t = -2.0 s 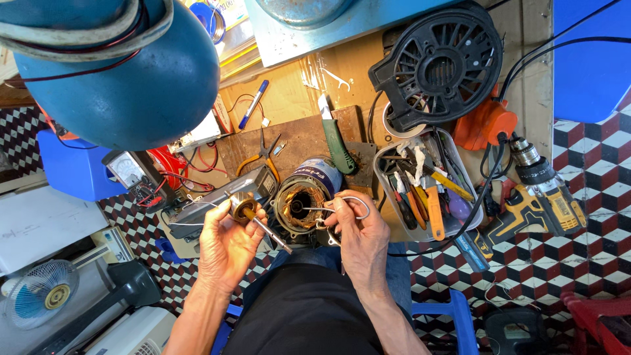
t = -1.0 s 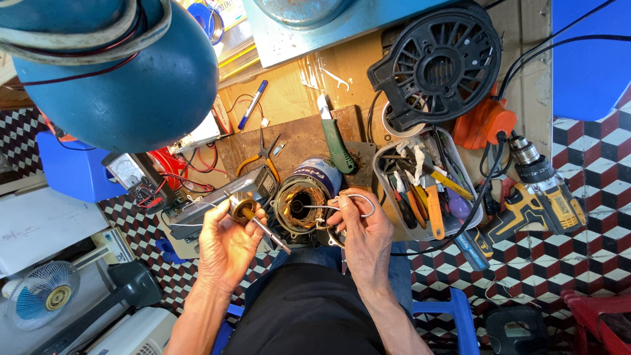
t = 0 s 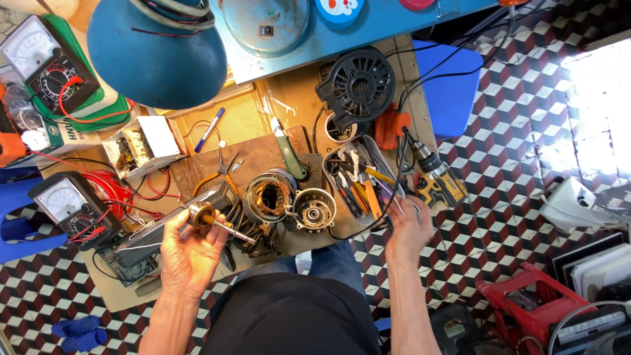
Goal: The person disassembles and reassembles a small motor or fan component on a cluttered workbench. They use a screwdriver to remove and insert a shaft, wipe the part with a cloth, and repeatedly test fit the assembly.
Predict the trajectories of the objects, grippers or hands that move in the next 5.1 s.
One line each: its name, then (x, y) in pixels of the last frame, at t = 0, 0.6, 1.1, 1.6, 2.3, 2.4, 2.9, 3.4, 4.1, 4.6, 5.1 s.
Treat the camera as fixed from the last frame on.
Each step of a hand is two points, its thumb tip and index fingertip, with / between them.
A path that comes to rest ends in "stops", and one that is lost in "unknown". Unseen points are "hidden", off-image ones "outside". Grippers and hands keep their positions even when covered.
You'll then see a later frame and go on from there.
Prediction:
metal motor rotor with shaft: (206, 216) (194, 230) (237, 269) (242, 305) (255, 342) (255, 342) (212, 337) (140, 323) (131, 317) (111, 332) (110, 338)
gray box-shaped device with wrapped cords: (163, 233) (163, 233) (163, 233) (163, 233) (163, 233) (163, 233) (163, 233) (163, 233) (183, 222) (199, 266) (206, 277)
left hand: (184, 213)/(202, 209) (169, 232)/(191, 223) (217, 276)/(234, 262) (225, 319)/(238, 298) outside/(250, 334) outside/(249, 333) (191, 354)/(208, 329) (115, 331)/(133, 315) (109, 326)/(127, 312) (84, 346)/(111, 326) (83, 353)/(110, 331)
right hand: (408, 198)/(410, 193) (382, 189)/(386, 183) (433, 183)/(431, 175) (418, 201)/(418, 200) (385, 185)/(390, 166) (387, 184)/(391, 166) (406, 190)/(416, 178) (231, 242)/(244, 202) (214, 224)/(244, 190) (238, 254)/(244, 216) (244, 265)/(239, 226)

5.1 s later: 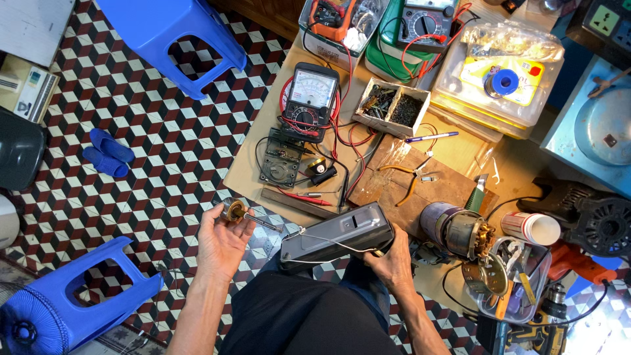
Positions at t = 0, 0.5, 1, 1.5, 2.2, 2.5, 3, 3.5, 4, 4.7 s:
metal motor rotor with shaft: (237, 211) (236, 207) (253, 194) (270, 167) (382, 174) (381, 200) (388, 224) (391, 237) (395, 225) (425, 227)
gray box-shaped device with wrapped cords: (337, 235) (349, 216) (383, 168) (381, 162) stops
left hand: (218, 205)/(236, 205) (219, 202)/(236, 200) (238, 182)/(251, 179) (263, 153)/(273, 154) (377, 163)/(382, 168) (377, 193)/(380, 193) (385, 218)/(385, 216) (386, 232)/(387, 230) (388, 217)/(390, 217) (421, 219)/(424, 219)
right hand: (364, 251)/(388, 221) (371, 234)/(403, 216) (399, 180)/(444, 172) (413, 266)/(434, 253) (508, 316)/(509, 312) (479, 289)/(496, 286) (515, 304)/(516, 297) (521, 300)/(534, 293) (551, 309)/(546, 305) outside

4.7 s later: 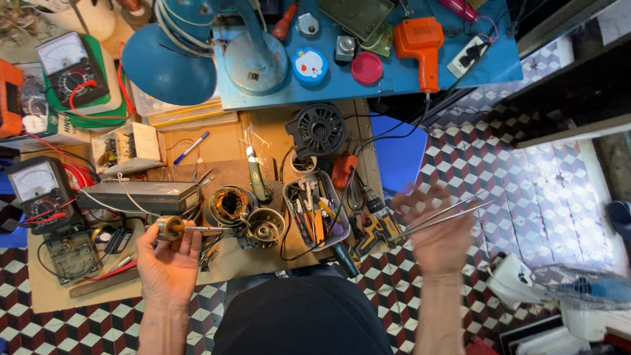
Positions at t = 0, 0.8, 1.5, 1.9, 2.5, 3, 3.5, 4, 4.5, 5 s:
metal motor rotor with shaft: (173, 228) (159, 233) (168, 233) (165, 235) (165, 233) (163, 233) (164, 233) (164, 232) (164, 231) (202, 207)
long metal tweezers: (441, 219) (346, 210) (284, 200) (258, 204) (251, 206) (252, 206) (253, 206) (256, 207) (256, 207) (294, 173)
left hand: (154, 226)/(170, 222) (137, 232)/(155, 229) (147, 230)/(167, 227) (144, 232)/(165, 229) (147, 229)/(167, 228) (144, 228)/(166, 226) (145, 228)/(167, 228) (145, 228)/(166, 227) (145, 227)/(167, 225) (209, 208)/(205, 198)
right hand: (470, 212)/(439, 198) (333, 209)/(333, 200) (276, 204)/(283, 194) (249, 208)/(252, 201) (239, 211)/(242, 204) (243, 211)/(245, 204) (243, 210)/(245, 204) (245, 211)/(248, 204) (246, 211)/(249, 203) (284, 177)/(294, 167)

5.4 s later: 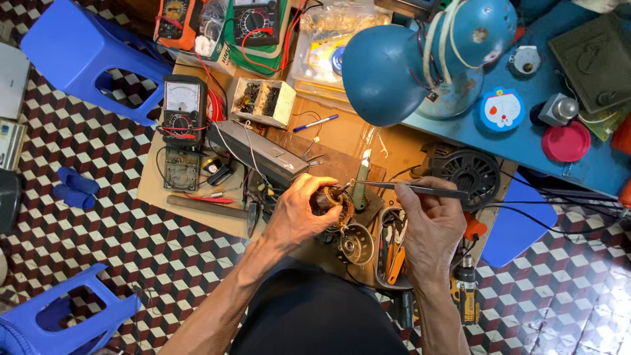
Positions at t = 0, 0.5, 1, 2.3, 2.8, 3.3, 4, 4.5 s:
metal motor rotor with shaft: (326, 197) (325, 190) (331, 193) (344, 182) (341, 177) (335, 168) (325, 152) (359, 173)
long metal tweezers: (412, 187) (408, 179) (415, 174) (392, 172) (394, 170) (388, 178) (410, 199) (372, 196)
left hand: (338, 208)/(332, 182) (335, 201)/(335, 164) (344, 201)/(357, 167) (350, 192)/(360, 160) (352, 192)/(356, 156) (348, 179)/(345, 148) (322, 140)/(321, 130) (358, 168)/(350, 157)
right hand: (402, 190)/(415, 182) (396, 181)/(409, 175) (404, 176)/(417, 168) (375, 168)/(370, 165) (374, 171)/(373, 165) (372, 176)/(372, 166) (390, 201)/(389, 194) (356, 192)/(380, 171)

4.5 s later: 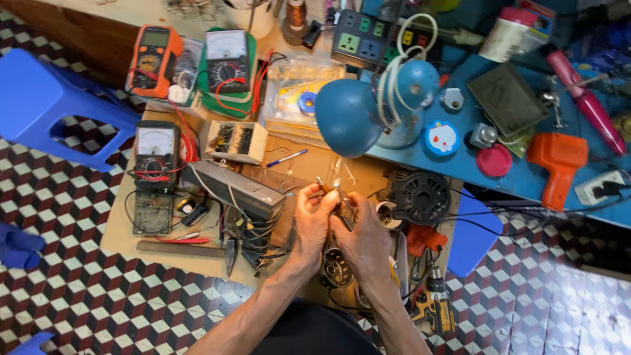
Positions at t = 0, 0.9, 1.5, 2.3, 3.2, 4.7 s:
metal motor rotor with shaft: (333, 200) (294, 168) (281, 142) (306, 175) (423, 301) (396, 289)
long metal tweezers: (347, 219) (303, 172) (298, 143) (321, 177) hidden hidden
left hand: (332, 196)/(323, 187) (276, 167)/(286, 169) (227, 153)/(244, 149) (254, 174)/(280, 171) (292, 216)/(301, 206) (368, 273)/(370, 265)
right hand: (332, 217)/(352, 197) (285, 177)/(297, 161) (276, 149)/(290, 141) (299, 182)/(313, 171) (417, 304)/(426, 305) (384, 287)/(399, 283)

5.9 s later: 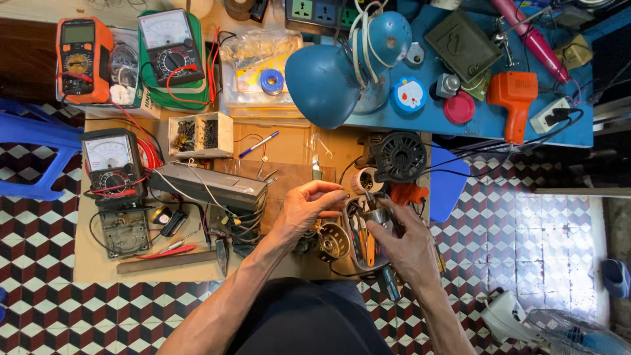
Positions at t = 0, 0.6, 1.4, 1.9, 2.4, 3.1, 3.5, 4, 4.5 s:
metal motor rotor with shaft: (375, 216) (381, 180) (372, 189) (388, 184) (389, 182) (421, 221) (401, 252) hidden hidden
long metal tweezers: hidden (405, 185) (395, 196) (408, 195) (401, 214) (443, 232) hidden hidden hidden
left hand: (338, 194)/(341, 191) (348, 207)/(354, 207) (352, 204)/(357, 203) (340, 214)/(341, 213) (313, 209)/(315, 208) (410, 92)/(409, 94) (398, 127)/(393, 131) (379, 164)/(383, 162) (392, 186)/(398, 186)
right hand: (372, 226)/(382, 205) (387, 182)/(382, 181) (377, 192)/(377, 187) (393, 185)/(391, 187) (397, 186)/(392, 188) (426, 222)/(427, 219) (392, 256)/(399, 248) (434, 255)/(435, 256) (407, 201)/(409, 192)

